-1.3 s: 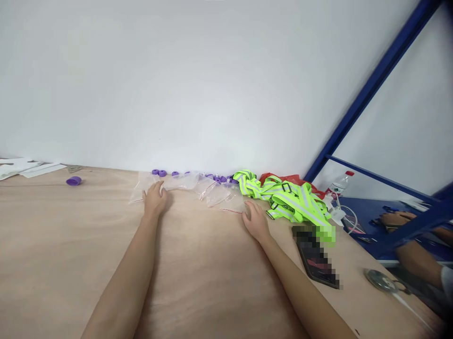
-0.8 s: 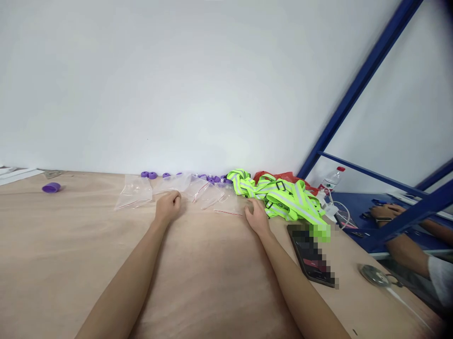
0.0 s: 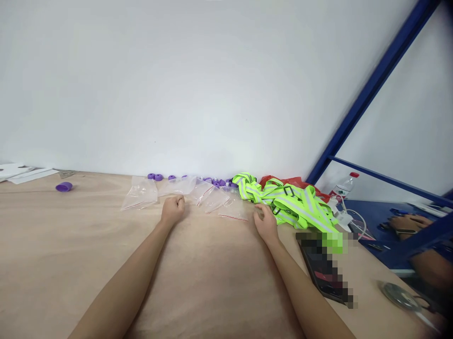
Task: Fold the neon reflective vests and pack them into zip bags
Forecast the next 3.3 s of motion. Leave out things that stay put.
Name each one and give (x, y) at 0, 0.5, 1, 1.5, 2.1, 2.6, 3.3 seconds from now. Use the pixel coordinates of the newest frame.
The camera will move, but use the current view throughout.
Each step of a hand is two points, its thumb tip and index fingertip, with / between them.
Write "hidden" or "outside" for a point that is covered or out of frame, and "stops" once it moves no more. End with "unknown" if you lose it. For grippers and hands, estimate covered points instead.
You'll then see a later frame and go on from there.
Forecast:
right hand: (256, 211)/(254, 207) (253, 213)/(250, 212) (254, 212)/(251, 212) (253, 212)/(250, 213) (257, 210)/(252, 204) (259, 202)/(255, 184) (259, 177)/(262, 176)

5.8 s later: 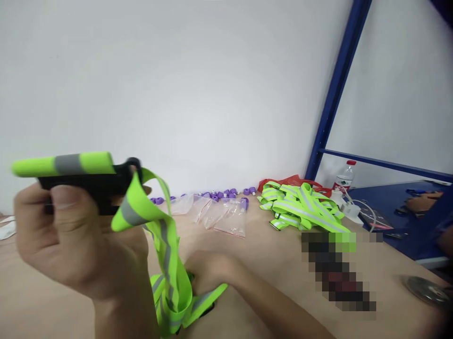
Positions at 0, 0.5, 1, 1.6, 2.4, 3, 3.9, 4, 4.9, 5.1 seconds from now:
neon reflective strap vest: (166, 264) (218, 225) (259, 242) (248, 245) (207, 259) (218, 263) (216, 246) (201, 257) (240, 254) (249, 269)
right hand: (182, 301)/(184, 293) (254, 176)/(251, 185) (281, 161)/(272, 185) (278, 164)/(274, 179) (253, 198)/(254, 207) (223, 196)/(225, 198) (226, 213)/(237, 222) (252, 217)/(260, 229) (303, 175)/(298, 145) (291, 179)/(285, 149)

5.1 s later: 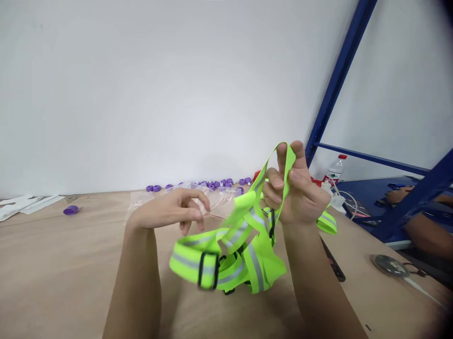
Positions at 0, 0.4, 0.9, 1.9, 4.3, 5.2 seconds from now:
neon reflective strap vest: (242, 240) (247, 234) (252, 224) (252, 210) (223, 245) (224, 253)
left hand: (205, 217)/(208, 211) (239, 205)/(240, 179) (229, 206)/(233, 173) (175, 203)/(170, 202) unknown
right hand: (284, 166)/(281, 138) (269, 167)/(270, 140) (279, 164)/(277, 135) (301, 158)/(303, 141) (322, 154)/(317, 146) (247, 209)/(238, 190)

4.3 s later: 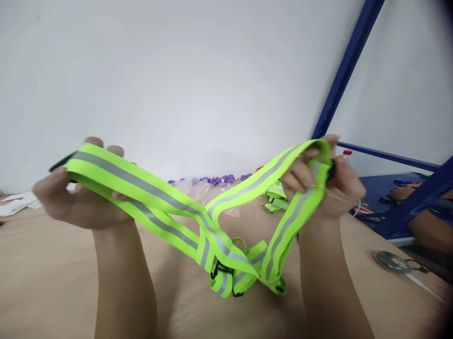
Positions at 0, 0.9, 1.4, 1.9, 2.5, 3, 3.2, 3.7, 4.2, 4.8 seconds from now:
neon reflective strap vest: (223, 240) (225, 247) (212, 228) (219, 226) (220, 231) (216, 232) (213, 232) (214, 227) (212, 229) (204, 250)
right hand: (327, 148)/(321, 140) (248, 204)/(239, 186) (257, 177)/(250, 170) (261, 174)/(253, 175) (228, 198)/(227, 193) (234, 222)/(233, 219) (237, 203)/(233, 206) (230, 180)/(230, 187) (224, 194)/(230, 201) (199, 225)/(200, 223)

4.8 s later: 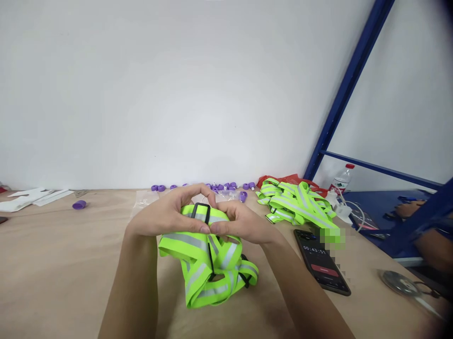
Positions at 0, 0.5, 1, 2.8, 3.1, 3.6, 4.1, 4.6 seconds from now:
neon reflective strap vest: (209, 256) (212, 255) (225, 241) (229, 238) (223, 222) (234, 249) (226, 244) (209, 252)
left hand: (214, 230)/(214, 209) (212, 180)/(210, 194) (200, 166)/(201, 183) (136, 152)/(137, 146) (112, 159)/(96, 155) (172, 170)/(171, 169) (178, 161)/(175, 162) (182, 162)/(181, 159)
right hand: (206, 231)/(205, 229) (205, 225)/(199, 243) (238, 177)/(217, 185) (347, 158)/(349, 137) (365, 159)/(358, 146) (366, 159)/(348, 155) (258, 192)/(272, 202) (221, 254)/(216, 255)

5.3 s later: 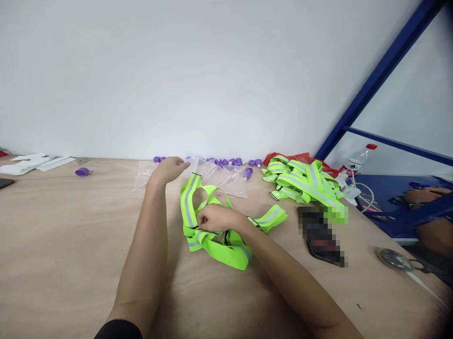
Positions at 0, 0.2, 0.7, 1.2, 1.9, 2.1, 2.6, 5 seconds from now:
neon reflective strap vest: (221, 231) (223, 231) (224, 227) (226, 230) (229, 229) (226, 228) (222, 228) (199, 238)
left hand: (193, 163)/(188, 166) (206, 166)/(205, 171) (197, 232)/(203, 226) (197, 238)/(194, 246) (201, 227)/(214, 226) (193, 218)/(204, 213) (185, 214)/(197, 212) (119, 234)/(123, 214)
right hand: (207, 227)/(206, 231) (209, 225)/(210, 229) (209, 224)/(207, 227) (218, 231)/(219, 236) (219, 229)/(219, 228) (219, 230)/(217, 228) (220, 232)/(219, 234) (235, 228)/(234, 235)

